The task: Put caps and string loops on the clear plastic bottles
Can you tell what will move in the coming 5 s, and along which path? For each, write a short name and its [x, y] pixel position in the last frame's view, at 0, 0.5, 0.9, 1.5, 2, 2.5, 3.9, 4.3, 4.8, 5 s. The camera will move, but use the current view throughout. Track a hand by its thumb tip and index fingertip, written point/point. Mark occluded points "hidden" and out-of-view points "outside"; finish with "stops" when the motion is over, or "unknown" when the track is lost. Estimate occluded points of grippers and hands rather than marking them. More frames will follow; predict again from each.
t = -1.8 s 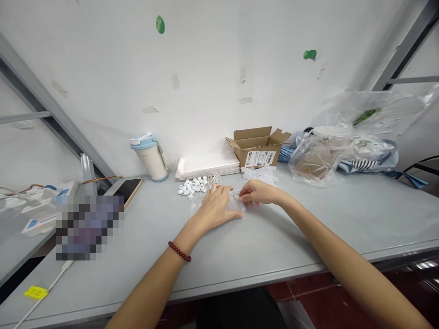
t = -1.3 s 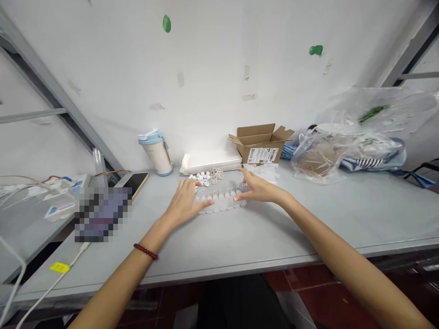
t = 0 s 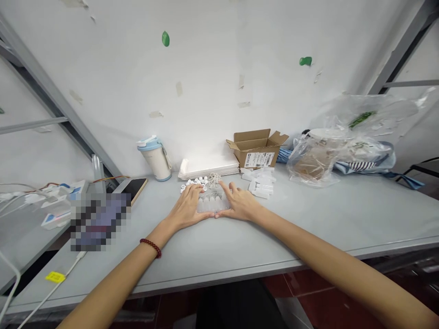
clear plastic bottle: hidden hidden hidden [252, 188] [237, 185] [242, 180] [231, 189] [229, 187] [233, 186] [236, 187]
string loop with plug: hidden hidden hidden hidden [217, 178] [211, 176] [225, 181] [228, 176] [232, 175] [234, 176]
left hand: [213, 216]/[207, 192] [209, 184]/[215, 186] [209, 188]/[216, 187] [206, 185]/[215, 179] [220, 182]/[218, 178] [211, 179]/[211, 177] [229, 184]/[230, 185] [225, 184]/[226, 180] [238, 193]/[236, 179] [240, 195]/[238, 181]
right hand: [214, 215]/[219, 181] [240, 172]/[247, 162] [252, 184]/[253, 182] [263, 192]/[256, 190] [233, 191]/[230, 184] [239, 182]/[237, 178] [228, 187]/[228, 182] [229, 184]/[233, 180] [232, 180]/[239, 178] [234, 184]/[240, 179]

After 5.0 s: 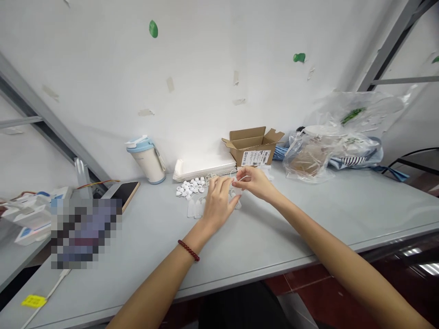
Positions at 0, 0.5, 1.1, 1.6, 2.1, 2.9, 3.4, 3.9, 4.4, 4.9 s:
clear plastic bottle: [234, 186] [242, 197] stops
left hand: [238, 194]/[236, 180] [245, 206]/[242, 191] [244, 206]/[240, 194] [234, 193]/[229, 186] [206, 190]/[215, 188] [202, 183]/[208, 164] [203, 183]/[209, 168] [203, 182]/[209, 165] [202, 182]/[209, 168] [205, 181]/[213, 171]
right hand: [232, 183]/[238, 178] [241, 196]/[244, 188] [240, 197]/[243, 189] [243, 192]/[244, 187] [253, 187]/[249, 184] [248, 186]/[247, 188] [246, 181]/[243, 182] stops

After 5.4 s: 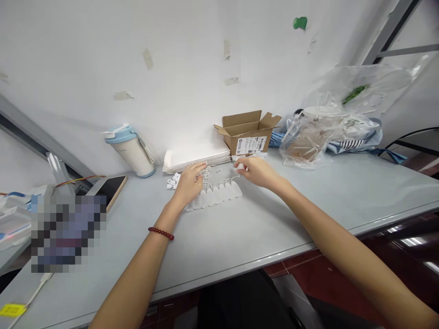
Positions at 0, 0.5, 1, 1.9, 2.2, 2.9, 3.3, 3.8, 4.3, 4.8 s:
clear plastic bottle: [240, 168] [239, 169] [234, 171] [228, 175] [223, 175] [220, 175] [222, 176] [222, 176] [233, 177] [246, 184]
string loop with plug: hidden [201, 169] [206, 168] [215, 170] [215, 169] [213, 166] [218, 166] [219, 166] hidden hidden
left hand: [201, 175]/[210, 166] [202, 171]/[203, 163] [206, 167]/[205, 163] [217, 173]/[217, 169] [217, 172]/[216, 167] [219, 172]/[205, 159] [225, 174]/[217, 167] [220, 173]/[214, 166] [236, 184]/[237, 168] [249, 190]/[243, 168]
right hand: [239, 170]/[236, 169] [239, 171]/[235, 170] [229, 177]/[229, 170] [227, 182]/[225, 176] [223, 183]/[220, 170] [219, 183]/[218, 169] [217, 184]/[225, 182] [219, 178]/[223, 181] [225, 175]/[231, 180] [236, 183]/[246, 186]

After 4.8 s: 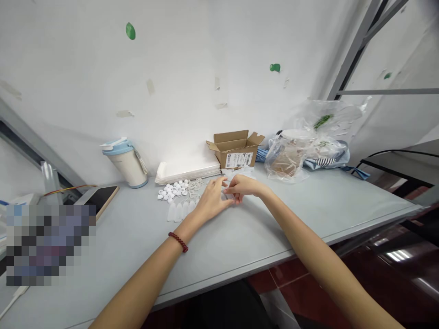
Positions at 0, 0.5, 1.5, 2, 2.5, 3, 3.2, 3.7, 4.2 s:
clear plastic bottle: hidden hidden [246, 177] [244, 189] [219, 186] [216, 187] [215, 187] [217, 185] [228, 189]
string loop with plug: hidden hidden hidden [197, 180] [211, 183] [211, 181] [211, 179] [214, 175] hidden
left hand: [235, 201]/[230, 180] [233, 205]/[231, 190] [186, 196]/[193, 197] [196, 183]/[199, 180] [214, 184]/[215, 185] [214, 183]/[211, 183] [214, 182]/[213, 181] [218, 188]/[216, 176] [229, 196]/[228, 181]
right hand: [223, 193]/[232, 197] [229, 194]/[231, 196] [245, 185]/[246, 183] [249, 197]/[245, 193] [217, 186]/[216, 185] [216, 187]/[213, 184] [216, 186]/[211, 179] [216, 180]/[211, 178] [226, 187]/[224, 187]

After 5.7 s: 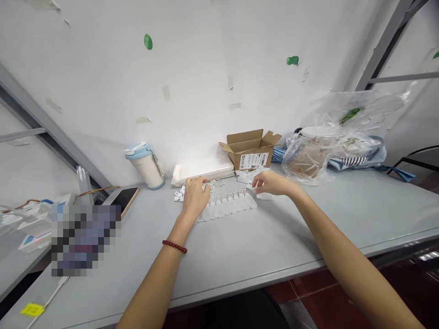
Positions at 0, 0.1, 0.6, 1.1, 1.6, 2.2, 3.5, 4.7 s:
clear plastic bottle: hidden hidden hidden hidden [259, 186] [262, 185] [242, 182] [239, 182]
string loop with plug: hidden hidden hidden hidden hidden hidden [226, 182] [236, 172]
left hand: [205, 185]/[209, 183] [210, 186]/[213, 184] [256, 212]/[252, 196] [256, 210]/[252, 194] [256, 206]/[251, 194] [255, 207]/[253, 196] [228, 185]/[229, 187] [243, 193]/[243, 176]
right hand: [255, 193]/[253, 190] [253, 190]/[251, 190] [259, 190]/[257, 187] [259, 190]/[258, 185] [264, 190]/[262, 186] [269, 190]/[266, 185] [241, 185]/[243, 184] [236, 181]/[233, 175]

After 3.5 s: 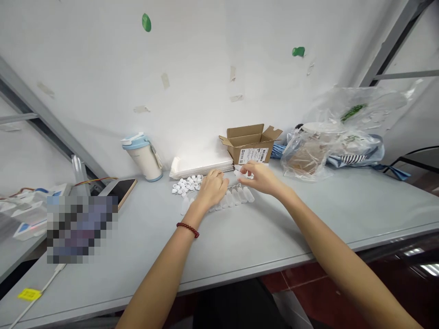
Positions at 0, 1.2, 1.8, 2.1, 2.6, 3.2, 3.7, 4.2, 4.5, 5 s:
clear plastic bottle: [241, 176] [239, 176] [236, 176] [237, 175] [237, 175] [252, 185] [256, 191] stops
string loop with plug: [225, 175] [235, 166] [234, 159] [233, 157] [235, 159] hidden hidden hidden hidden hidden
left hand: [227, 178]/[228, 180] [242, 186]/[243, 170] [236, 184]/[235, 164] [237, 184]/[239, 166] [239, 182]/[237, 165] [257, 195]/[253, 181] [260, 199]/[255, 190] [257, 191]/[248, 180] [205, 175]/[206, 172] [200, 178]/[203, 177]
right hand: [240, 179]/[242, 178] [235, 175]/[232, 169] [235, 174]/[235, 169] [236, 173]/[233, 169] [237, 174]/[234, 170] [251, 186]/[250, 189] [255, 194]/[255, 194] stops

